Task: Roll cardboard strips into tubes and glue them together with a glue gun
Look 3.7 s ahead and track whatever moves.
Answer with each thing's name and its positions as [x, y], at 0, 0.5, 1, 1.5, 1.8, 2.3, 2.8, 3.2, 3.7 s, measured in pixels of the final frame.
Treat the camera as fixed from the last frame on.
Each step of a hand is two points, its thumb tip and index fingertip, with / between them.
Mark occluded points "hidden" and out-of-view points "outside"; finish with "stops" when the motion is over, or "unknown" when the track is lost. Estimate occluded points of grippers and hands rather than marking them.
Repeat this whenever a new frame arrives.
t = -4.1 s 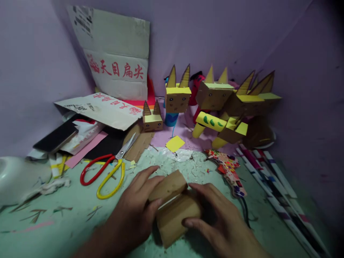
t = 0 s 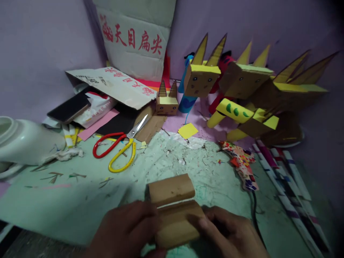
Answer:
double-rolled brown cardboard tubes: [175, 210] [171, 204] [172, 199] [172, 199] [172, 199] [171, 199] [171, 198] [172, 199] [172, 208]
left hand: [163, 239]/[163, 221] [152, 209]/[155, 190] [166, 202]/[170, 181] [163, 200]/[169, 181] [162, 201]/[169, 183] [163, 199]/[168, 182] [162, 199]/[168, 183] [162, 199]/[168, 181] [161, 205]/[170, 183]

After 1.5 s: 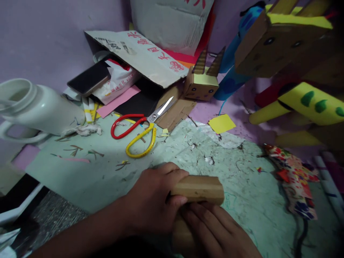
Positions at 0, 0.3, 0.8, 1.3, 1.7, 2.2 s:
double-rolled brown cardboard tubes: [195, 201] [194, 201] [195, 201] [194, 200] [195, 202] [194, 211]
right hand: [193, 230]/[180, 211] [194, 232]/[181, 210] [193, 224]/[176, 211] [190, 219]/[173, 209] [187, 222]/[174, 213] [197, 253]/[186, 221]

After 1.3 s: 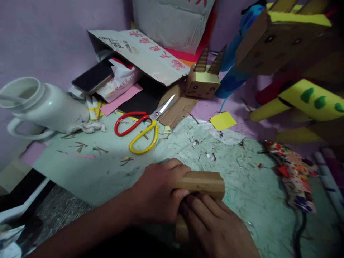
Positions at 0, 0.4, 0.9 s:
double-rolled brown cardboard tubes: [197, 193] [197, 195] [197, 204]
right hand: [193, 210]/[176, 202] [190, 213]/[177, 206] [200, 242]/[189, 214]

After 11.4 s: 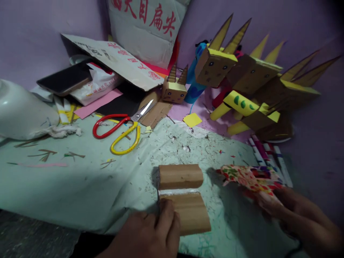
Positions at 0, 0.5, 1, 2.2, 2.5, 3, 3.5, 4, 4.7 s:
double-rolled brown cardboard tubes: [182, 197] [183, 196] [184, 193] [187, 152] [188, 153] [189, 150] [188, 153] [187, 158] [194, 168]
left hand: [164, 224]/[173, 217] [169, 222]/[168, 213] [160, 190]/[158, 171] [193, 158]/[177, 146] [193, 159]/[180, 149] [191, 156]/[178, 144] [195, 156]/[181, 141] [194, 153]/[180, 140] [194, 148]/[192, 144]

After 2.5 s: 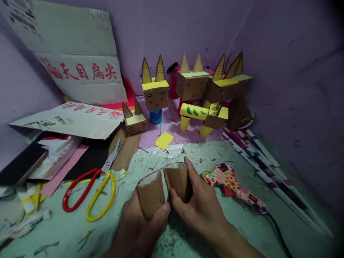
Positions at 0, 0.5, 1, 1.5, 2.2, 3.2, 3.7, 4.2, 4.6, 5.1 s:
double-rolled brown cardboard tubes: [163, 188] [162, 187] [162, 190] [163, 196] [170, 208] [170, 206] [172, 209] [171, 206] [168, 201] [169, 203]
left hand: [165, 198]/[156, 186] [163, 195]/[153, 180] [164, 197]/[155, 176] [162, 193]/[155, 173] [158, 191]/[164, 176] [157, 197]/[166, 189] [162, 208]/[163, 187] [156, 222]/[164, 185] [157, 218]/[161, 184] [160, 217]/[164, 189]
right hand: [176, 189]/[184, 155] [175, 191]/[182, 155] [177, 190]/[181, 162] [174, 186]/[178, 166] [181, 181]/[182, 175] [178, 184]/[186, 179] [179, 189]/[187, 175] [181, 221]/[187, 166] [171, 220]/[171, 188] [176, 207]/[171, 197]

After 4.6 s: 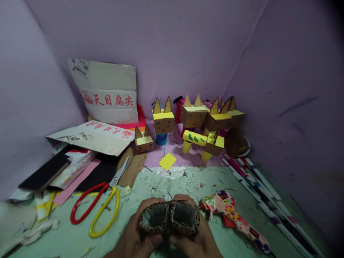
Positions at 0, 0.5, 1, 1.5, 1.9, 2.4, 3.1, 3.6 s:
double-rolled brown cardboard tubes: [169, 219] [170, 222] [168, 219] [163, 203] [163, 201] [161, 202] [161, 200] [163, 214]
left hand: [159, 233]/[163, 203] [162, 234]/[166, 208] [161, 241]/[166, 204] [147, 194]/[155, 187] [144, 190]/[154, 186] [149, 193]/[156, 188] [143, 190]/[160, 192] [151, 199]/[155, 192]
right hand: [171, 239]/[172, 207] [176, 226]/[172, 217] unknown

